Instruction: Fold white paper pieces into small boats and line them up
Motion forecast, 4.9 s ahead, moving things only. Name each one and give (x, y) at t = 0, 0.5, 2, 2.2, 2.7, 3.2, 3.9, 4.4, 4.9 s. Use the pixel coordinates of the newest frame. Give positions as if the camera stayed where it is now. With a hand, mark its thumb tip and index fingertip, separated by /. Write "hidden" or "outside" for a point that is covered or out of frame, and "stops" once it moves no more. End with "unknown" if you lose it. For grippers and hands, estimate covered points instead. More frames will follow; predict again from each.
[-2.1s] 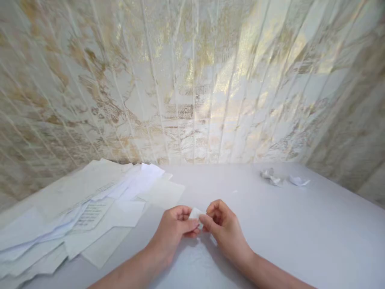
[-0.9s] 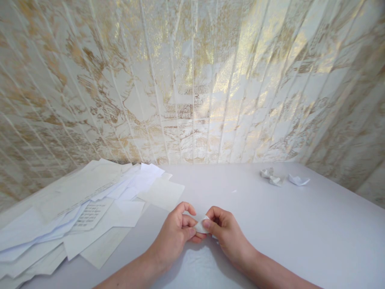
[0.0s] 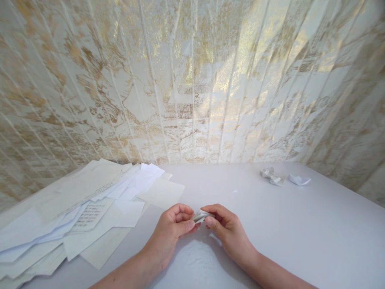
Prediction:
small folded white paper boat: (201, 217) (194, 226) (198, 230) (198, 228) (200, 227) (200, 221) stops
left hand: (196, 224)/(192, 216) (197, 221)/(192, 214) (193, 233)/(198, 229) (197, 215)/(199, 224) (202, 227)/(197, 234) (198, 217)/(190, 227) (199, 224)/(199, 216) stops
right hand: (205, 218)/(200, 214) (200, 229)/(197, 228) (199, 226)/(205, 229) (203, 221)/(207, 227) (202, 223)/(206, 228) (204, 213)/(208, 220) (202, 215)/(204, 221) (193, 232)/(201, 218) (203, 226)/(202, 218)

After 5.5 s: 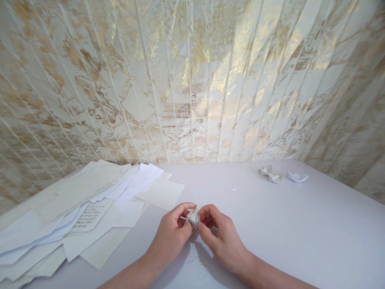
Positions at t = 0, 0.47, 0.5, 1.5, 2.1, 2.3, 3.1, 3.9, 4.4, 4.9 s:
small folded white paper boat: (194, 219) (194, 218) (194, 218) (197, 218) (196, 224) (196, 226) (196, 223) (196, 232) (195, 236) (195, 231)
left hand: (194, 222)/(197, 209) (200, 231)/(199, 208) (200, 231)/(199, 209) (198, 227)/(201, 211) (194, 226)/(200, 204) (192, 231)/(199, 205) (190, 227)/(201, 214) (197, 219)/(193, 226) (194, 225)/(193, 230) (193, 224)/(186, 220)
right hand: (199, 226)/(197, 223) (199, 217)/(200, 218) (199, 217)/(200, 218) (202, 226)/(202, 220) (203, 224)/(199, 223) (202, 227)/(199, 223) (207, 232)/(201, 223) (207, 233)/(202, 225) (206, 233)/(200, 224) (200, 228)/(202, 214)

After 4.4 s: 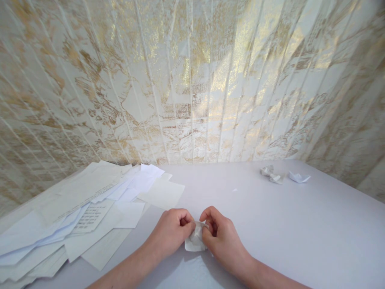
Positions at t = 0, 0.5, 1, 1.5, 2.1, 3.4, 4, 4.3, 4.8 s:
small folded white paper boat: (196, 238) (196, 233) (195, 236) (194, 240) (195, 229) (196, 253) (195, 260) (196, 259) (197, 233)
left hand: (195, 226)/(194, 232) (194, 225)/(187, 222) (200, 223)/(195, 222) (200, 221)/(197, 221) (196, 210)/(196, 216) (192, 235)/(197, 241) (192, 240)/(194, 250) (191, 239)/(192, 250) (194, 219)/(194, 228)
right hand: (207, 235)/(201, 226) (201, 229)/(203, 216) (196, 233)/(200, 218) (200, 240)/(200, 217) (200, 223)/(202, 218) (205, 240)/(195, 227) (206, 242)/(193, 229) (206, 240)/(195, 227) (205, 211)/(204, 220)

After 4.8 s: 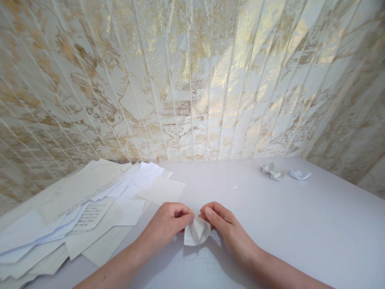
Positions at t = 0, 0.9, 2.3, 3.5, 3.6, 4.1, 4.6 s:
small folded white paper boat: (197, 230) (196, 243) (202, 244) (202, 240) (202, 240) (200, 236) (192, 233)
left hand: (194, 217)/(195, 225) (192, 227)/(197, 237) (198, 218)/(190, 229) (202, 234)/(204, 235) (202, 235)/(205, 236) (195, 213)/(202, 228) unknown
right hand: (205, 208)/(204, 218) (203, 234)/(199, 215) (203, 231)/(205, 229) (205, 221)/(202, 224) (205, 223)/(203, 225) (205, 223)/(204, 224) (204, 218)/(202, 227)

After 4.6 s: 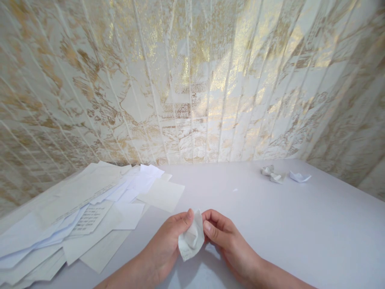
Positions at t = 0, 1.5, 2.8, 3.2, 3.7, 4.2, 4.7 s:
small folded white paper boat: (192, 237) (202, 227) (199, 231) (195, 244) (198, 235) (193, 238) (195, 243)
right hand: (204, 222)/(202, 231) (210, 222)/(212, 215) (202, 218)/(209, 228) (204, 227)/(209, 239) (208, 220)/(213, 233) (208, 236)/(204, 231) (209, 240)/(199, 231)

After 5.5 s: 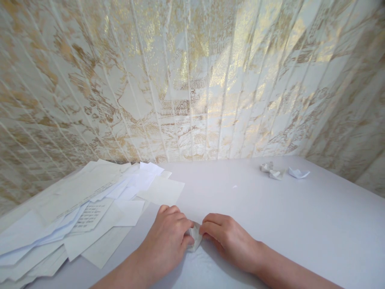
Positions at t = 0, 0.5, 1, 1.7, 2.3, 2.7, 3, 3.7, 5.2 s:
small folded white paper boat: (195, 237) (194, 234) (194, 229) (191, 231) (193, 229) (194, 232) (196, 233) (196, 232) (195, 216)
left hand: (190, 233)/(197, 235) (188, 231)/(195, 233) (187, 231)/(192, 234) (180, 234)/(191, 227) (181, 231)/(193, 229) (185, 232)/(197, 230) (193, 235)/(198, 231) (192, 231)/(197, 233) (194, 217)/(189, 227)
right hand: (209, 231)/(201, 241) (204, 231)/(202, 240) (199, 232)/(198, 242) (196, 238)/(197, 244) (196, 243)/(196, 226) (196, 242)/(194, 226) (205, 228)/(200, 233) (204, 229)/(203, 240) (203, 227)/(204, 231)

